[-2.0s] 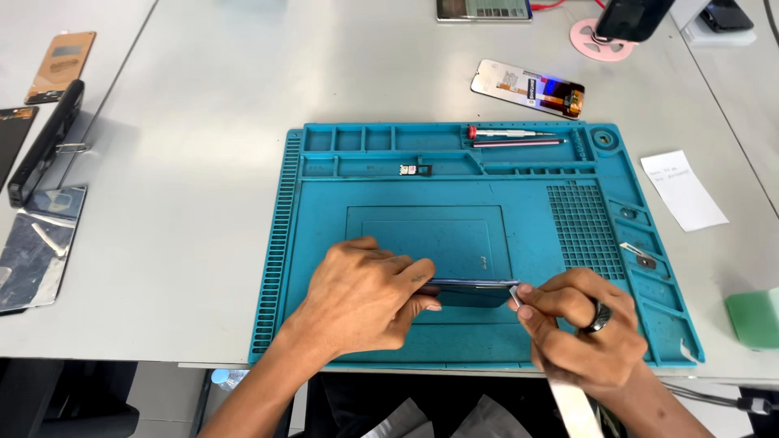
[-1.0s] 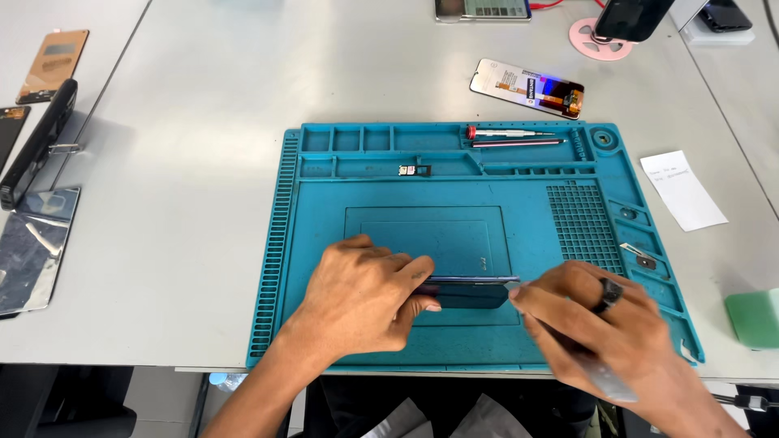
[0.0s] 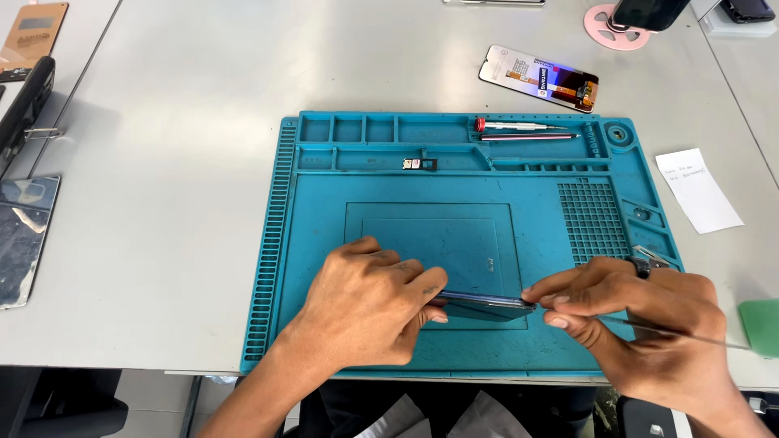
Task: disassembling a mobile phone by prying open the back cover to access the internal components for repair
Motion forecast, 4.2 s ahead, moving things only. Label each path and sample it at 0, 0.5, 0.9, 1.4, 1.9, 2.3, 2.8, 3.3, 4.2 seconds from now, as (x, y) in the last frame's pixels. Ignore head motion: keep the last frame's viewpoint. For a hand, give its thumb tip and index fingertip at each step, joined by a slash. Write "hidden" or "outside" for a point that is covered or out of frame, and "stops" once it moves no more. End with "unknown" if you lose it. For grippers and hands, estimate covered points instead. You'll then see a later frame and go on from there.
flat metal pry tool: (645, 326) (610, 376) (549, 384) (642, 339) (632, 305) (577, 391) (557, 393) (707, 310) (640, 340)
left hand: (420, 292)/(416, 293) (430, 298)/(414, 291) (441, 300)/(418, 293) (441, 301)/(420, 287) (436, 298)/(419, 290) (453, 307)/(418, 299) (443, 307)/(418, 294) (440, 301)/(414, 291) (499, 311)/(486, 305)
right hand: (552, 318)/(558, 311) (538, 295)/(542, 319) (519, 306)/(530, 322) (543, 315)/(563, 319) (535, 307)/(552, 306) (515, 321)/(529, 334) (533, 333)/(536, 329) (574, 308)/(584, 299) (557, 331)/(574, 322)

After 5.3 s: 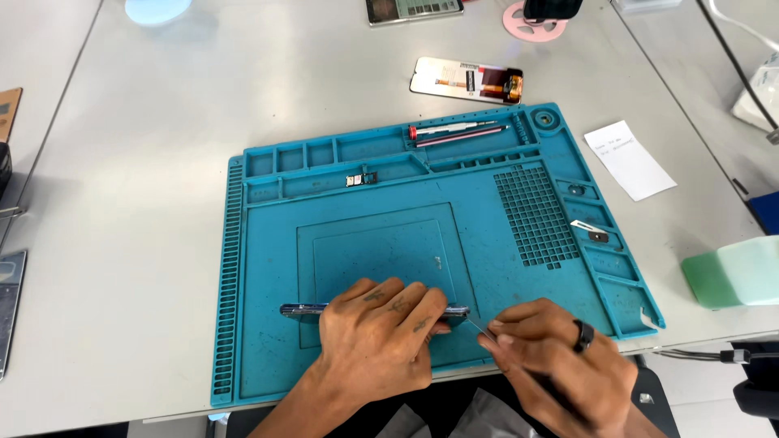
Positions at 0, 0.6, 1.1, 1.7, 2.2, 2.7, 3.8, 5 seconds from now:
dark blue smartphone: (375, 311) (375, 317) (375, 311) (317, 317) (331, 302) (329, 308) (312, 323) (314, 333)
flat metal pry tool: (542, 380) (493, 371) (551, 373) (519, 356) (496, 359) (501, 334) (463, 382) (471, 394)
left hand: (425, 299)/(432, 309) (432, 310)/(436, 312) (435, 320)/(412, 301) (324, 335)/(282, 298) (310, 309)/(300, 275) (307, 323)/(299, 290) (283, 334)/(275, 304) (281, 341)/(271, 321)
right hand: (481, 343)/(500, 341) (460, 336)/(488, 361) (470, 345)/(478, 343) (445, 342)/(459, 334) (427, 343)/(438, 335) (418, 337)/(438, 333) (397, 342)/(404, 337) (411, 392)/(431, 374)

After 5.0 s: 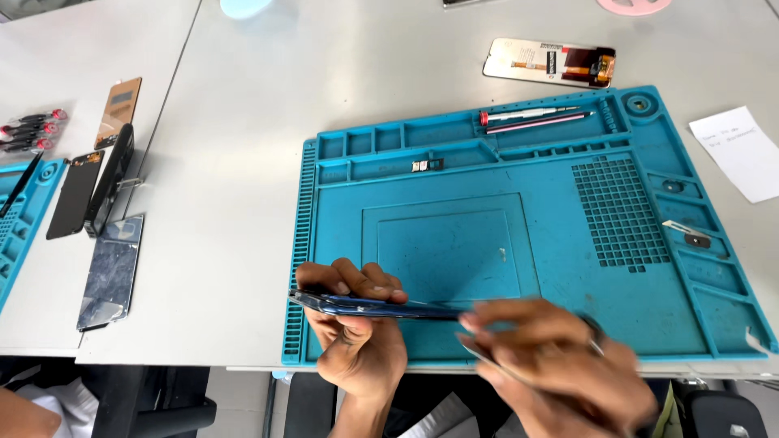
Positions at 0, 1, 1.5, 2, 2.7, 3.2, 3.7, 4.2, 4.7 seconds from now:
dark blue smartphone: (380, 309) (367, 314) (366, 309) (353, 301) (353, 311) (354, 321) (349, 327) (342, 339) (357, 349)
flat metal pry tool: (536, 389) (516, 340) (534, 318) (454, 386) (484, 354) (516, 387) (422, 413) (399, 396) (473, 409)
left hand: (352, 312)/(341, 294) (363, 326)/(351, 297) (362, 321)/(353, 293) (355, 320)/(344, 290) (359, 326)/(348, 298) (362, 340)/(350, 311) (357, 343)/(345, 320) (361, 359)/(347, 325) (377, 368)/(359, 333)
right hand: (471, 378)/(495, 363) (459, 343)/(467, 330) (464, 329)/(472, 316) (411, 334)/(427, 343) (430, 345)/(454, 338) (419, 350)/(441, 347) (378, 376)/(396, 363) (406, 401)/(407, 374) (409, 377)/(440, 394)

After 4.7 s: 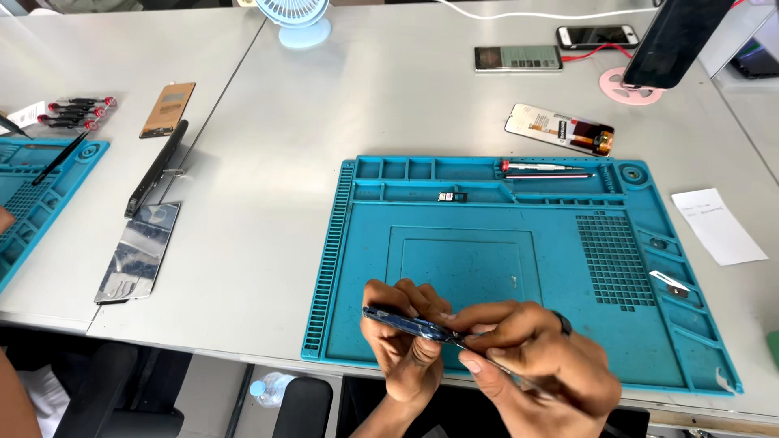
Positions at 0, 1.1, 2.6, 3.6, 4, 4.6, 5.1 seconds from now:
dark blue smartphone: (411, 326) (418, 297) (420, 295) (391, 308) (400, 303) (401, 303) (419, 293)
flat metal pry tool: (517, 377) (519, 412) (514, 424) (462, 432) (468, 433) (482, 430) (503, 437)
left hand: (435, 339)/(409, 317) (377, 265)/(371, 259) (388, 267)/(385, 257) (383, 272)/(358, 237) (402, 271)/(366, 237) (412, 280)/(360, 243) (455, 285)/(371, 235)
right hand: (461, 350)/(489, 364) (491, 356)/(456, 319) (492, 366)/(460, 328) (452, 379)/(438, 337) (470, 369)/(436, 318) (479, 370)/(441, 331) (489, 375)/(464, 345)

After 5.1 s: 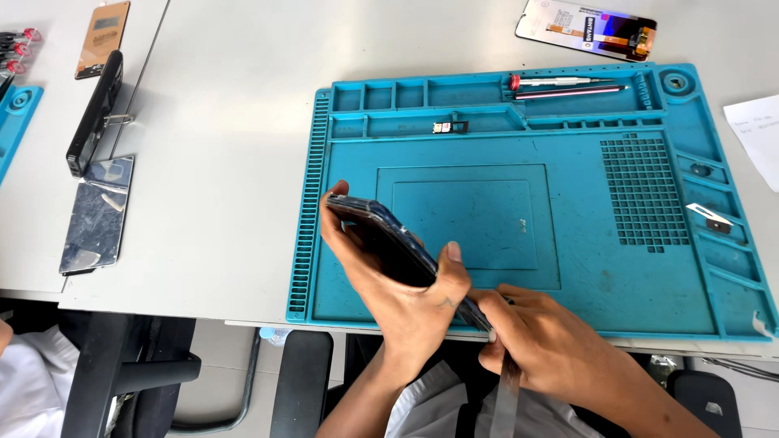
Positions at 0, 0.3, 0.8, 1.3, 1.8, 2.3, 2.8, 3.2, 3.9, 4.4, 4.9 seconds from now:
dark blue smartphone: (404, 258) (416, 258) (404, 256) (416, 268) (383, 278) (380, 272) (407, 284) (466, 278) (424, 316) (412, 362) (481, 210)
flat metal pry tool: (506, 399) (505, 396) (537, 370) (595, 324) (580, 352) (501, 358) (594, 351) (628, 398) outside outside (659, 267)
left hand: (449, 247)/(341, 189) (476, 264)/(361, 189) (458, 306)/(341, 181) (427, 279)/(358, 226) (403, 297)/(351, 255) (409, 295)/(355, 266) (422, 304)/(381, 281) (481, 293)/(441, 270) (433, 335)/(398, 295) (367, 338)/(358, 295) (510, 254)/(543, 209)
right hand: (491, 333)/(463, 303) (493, 334)/(463, 270) (543, 326)/(511, 309) (523, 299)/(504, 282) (476, 318)/(501, 304) (477, 328)/(481, 304) (498, 315)/(515, 295) (546, 313)/(546, 295) (683, 336)/(675, 308) outside/(639, 420) (605, 259)/(552, 255)

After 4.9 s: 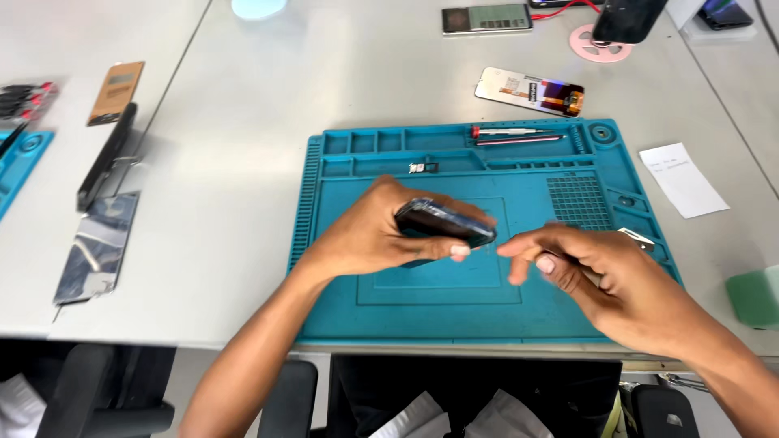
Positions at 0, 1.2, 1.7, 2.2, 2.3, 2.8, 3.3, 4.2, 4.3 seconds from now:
dark blue smartphone: (444, 225) (444, 221) (452, 218) (467, 224) (470, 225) (393, 238) (404, 205) (421, 237) (422, 236)
flat metal pry tool: (582, 268) (509, 237) (548, 242) (588, 246) (591, 249) (579, 225) (515, 214) (507, 241) (508, 241)
left hand: (467, 257)/(491, 223) (473, 249)/(484, 222) (476, 235)/(483, 203) (483, 235)/(493, 207) (484, 240)/(494, 210) (394, 166)/(390, 135) (378, 155)/(415, 132) (434, 217)/(443, 195) (434, 218)/(444, 197)
right hand: (542, 264)/(505, 264) (521, 242)/(517, 239) (523, 221)/(516, 219) (550, 213)/(529, 215) (548, 216)/(528, 221) (536, 231)/(517, 217) (483, 210)/(471, 200) (478, 229)/(478, 224) (477, 231)/(479, 225)

